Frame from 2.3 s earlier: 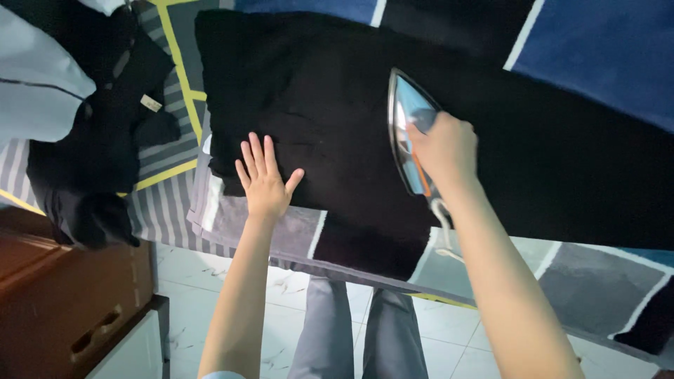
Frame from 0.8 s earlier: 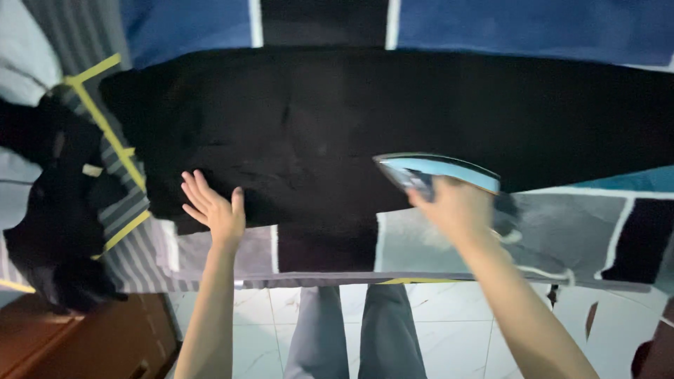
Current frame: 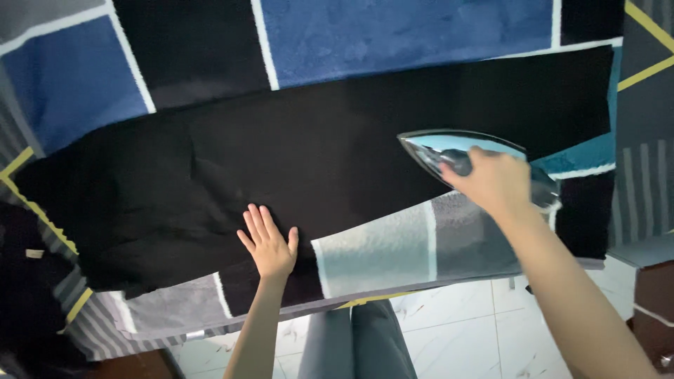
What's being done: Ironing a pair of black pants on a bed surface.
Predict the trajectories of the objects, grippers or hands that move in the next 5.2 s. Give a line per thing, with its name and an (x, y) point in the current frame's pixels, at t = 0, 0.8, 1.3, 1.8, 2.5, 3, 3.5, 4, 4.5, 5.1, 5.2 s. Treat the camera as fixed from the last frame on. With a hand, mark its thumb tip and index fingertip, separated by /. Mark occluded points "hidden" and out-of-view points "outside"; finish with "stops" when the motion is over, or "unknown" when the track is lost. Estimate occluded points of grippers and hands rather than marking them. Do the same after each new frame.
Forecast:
light blue electric iron: (474, 163) (445, 115) (499, 112) (394, 123) (309, 123) (377, 107) (464, 109) (544, 103) (502, 123) (563, 113) (567, 115)
left hand: (294, 228)/(261, 208) (290, 235)/(258, 216) (323, 221)/(284, 221) (265, 194)/(229, 181) (230, 135)/(198, 106) (226, 132)/(198, 103) (262, 143)/(227, 111) (375, 175)/(352, 143) (367, 181)/(335, 159) stops
right hand: (444, 165)/(478, 165) (413, 115)/(442, 108) (475, 107)/(509, 106) (371, 143)/(401, 130) (266, 133)/(286, 122) (334, 110)/(366, 106) (439, 105)/(478, 92) (542, 93)/(587, 98) (496, 119)/(531, 121) (580, 95)/(618, 101) (583, 99)/(618, 110)

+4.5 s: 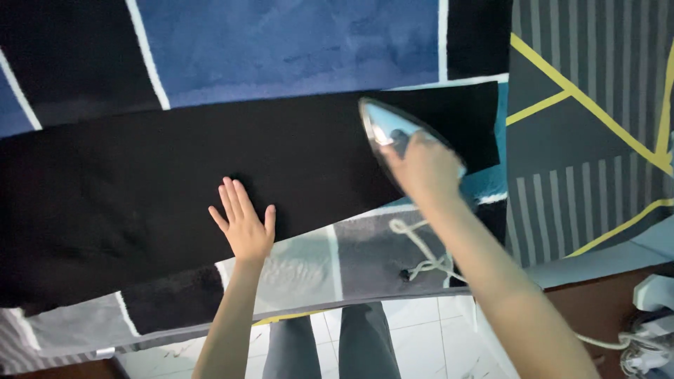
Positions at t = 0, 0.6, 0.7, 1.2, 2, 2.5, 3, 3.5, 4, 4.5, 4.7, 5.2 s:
light blue electric iron: (406, 147) (472, 139) (476, 140) (498, 180) (599, 134) (592, 123) stops
black pants: (211, 179) (211, 179) (211, 179) (211, 179) (211, 179) (211, 179) (211, 179) (240, 157) (209, 254) (226, 161) (238, 160) (234, 155)
left hand: (271, 207)/(234, 185) (273, 205)/(236, 183) (274, 205)/(237, 183) (264, 237)/(222, 215) (304, 221)/(264, 202) (319, 245)/(297, 214) (142, 268)/(160, 262) (68, 279)/(77, 276) outside outside outside (72, 269)/(81, 266)
right hand: (382, 149)/(417, 151) (468, 124)/(503, 131) (471, 128)/(505, 139) (493, 171)/(525, 185) (597, 157)/(611, 149) (576, 168)/(646, 163) (430, 182)/(422, 183) (446, 144)/(441, 144) (526, 189)/(525, 181) (415, 67)/(413, 72) (421, 128)/(442, 112) (443, 132)/(454, 138)

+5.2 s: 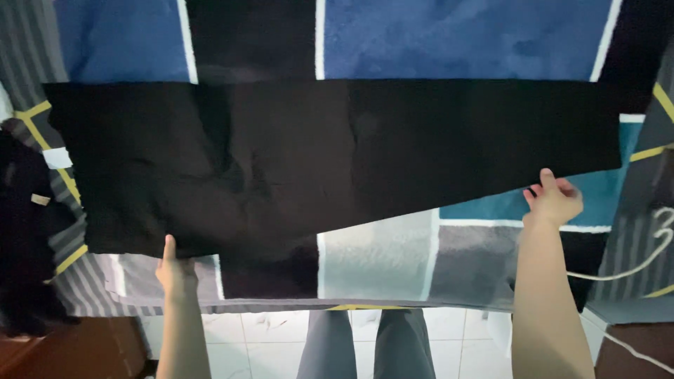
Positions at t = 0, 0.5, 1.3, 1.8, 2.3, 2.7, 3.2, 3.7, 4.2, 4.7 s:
light blue electric iron: outside outside outside outside outside outside (610, 163) (562, 179) (490, 166) (337, 179)
black pants: (332, 156) (331, 151) (315, 156) (342, 152) (321, 173) (321, 173) (321, 173) (321, 173) (321, 173) (300, 164)
left hand: (167, 236)/(170, 234) (168, 240)/(147, 255) (33, 235)/(48, 225) (15, 238)/(27, 229) (316, 216)/(287, 190) (434, 209)/(432, 172) (452, 233)/(462, 201) (343, 226)/(330, 200) (267, 247)/(226, 253) (195, 204)/(187, 206)
right hand: (545, 171)/(555, 179) (572, 156)/(581, 156) (87, 312)/(75, 302) (416, 220)/(416, 210) (648, 241)/outside outside (627, 181)/(643, 185) (546, 183)/(584, 181) (465, 180)/(502, 170) (306, 205)/(324, 193)

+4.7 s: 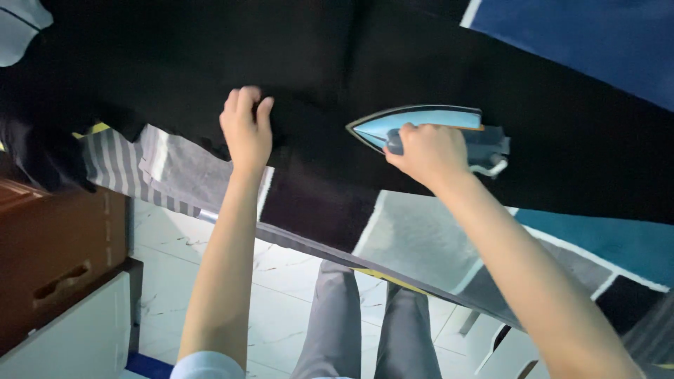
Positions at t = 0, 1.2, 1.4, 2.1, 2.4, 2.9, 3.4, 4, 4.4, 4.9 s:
light blue electric iron: (427, 135) (425, 123) (435, 126) (424, 131) (392, 127) (341, 153) (344, 160) (374, 179) (428, 177) (398, 167)
black pants: (413, 97) (426, 100) (429, 99) (426, 103) (421, 101) (412, 110) (407, 113) (411, 104) (412, 99) (427, 117)
left hand: (268, 98)/(259, 96) (275, 121)/(268, 112) (275, 120)/(266, 114) (273, 121)/(265, 112) (269, 122)/(263, 113) (261, 126)/(257, 117) (260, 129)/(257, 122) (266, 133)/(253, 118) (273, 138)/(252, 121) (279, 141)/(233, 114)
right hand: (389, 148)/(415, 142) (385, 126)/(418, 122) (397, 125)/(430, 122) (386, 140)/(417, 134) (355, 151)/(378, 140) (304, 177)/(320, 163) (306, 172)/(328, 164) (339, 187)/(362, 183) (396, 181)/(427, 186) (359, 181)/(378, 170)

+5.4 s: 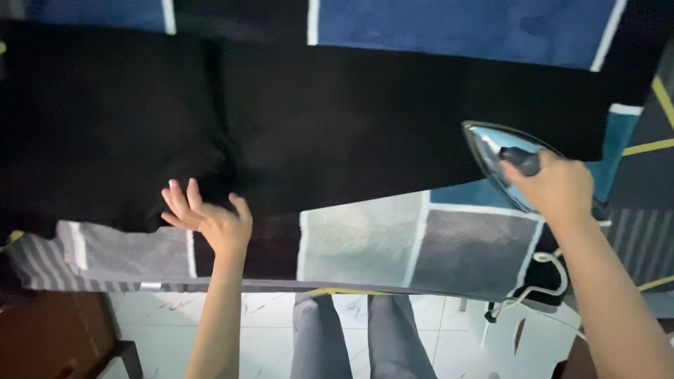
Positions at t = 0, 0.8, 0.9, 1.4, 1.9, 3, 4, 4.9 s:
light blue electric iron: (520, 166) (538, 131) (550, 132) (389, 123) (301, 103) (252, 92) (230, 79) (272, 65)
black pants: (307, 126) (307, 126) (307, 126) (324, 118) (323, 120) (318, 125) (327, 141) (340, 139)
left hand: (230, 195)/(187, 182) (318, 114)/(287, 74) (277, 103)/(240, 61) (201, 69)/(184, 56) (200, 175)/(189, 178) (144, 142)/(148, 137) (156, 130)/(164, 130) (156, 130)/(161, 145)
right hand: (503, 164)/(540, 167) (529, 122)/(563, 129) (543, 119)/(572, 131) (365, 134)/(398, 136) (275, 118)/(303, 114) (235, 107)/(268, 102) (203, 102)/(227, 91) (241, 81)/(267, 70)

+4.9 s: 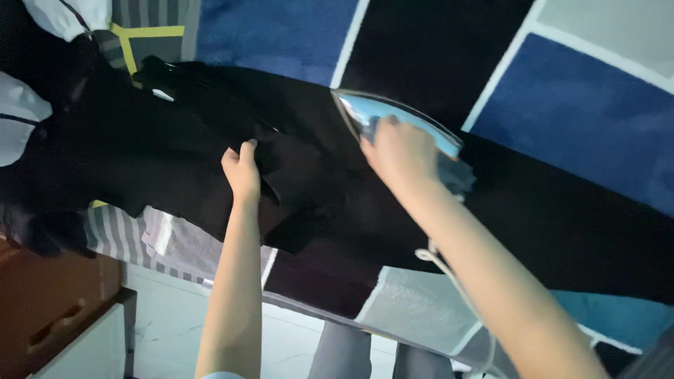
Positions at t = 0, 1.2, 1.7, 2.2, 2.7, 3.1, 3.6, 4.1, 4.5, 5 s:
light blue electric iron: (400, 132) (384, 167) (549, 263) (501, 242) (640, 311) (660, 291) outside (650, 326) outside (576, 267)
black pants: (421, 198) (412, 186) (397, 196) stops
left hand: (250, 141)/(250, 155) (303, 170)/(292, 158) (306, 191)/(242, 198) (438, 243)/(401, 213) (468, 272)/(452, 239) (467, 268)/(450, 236) (474, 267)/(456, 232) (471, 266)/(453, 232) (472, 268)/(460, 239) (406, 274)/(403, 249)
right hand: (364, 138)/(391, 133) (345, 164)/(365, 161) (535, 256)/(557, 275) (471, 240)/(491, 243) (639, 304)/(653, 324) (668, 279)/outside outside (657, 322)/(666, 342) outside (554, 260)/(581, 265)

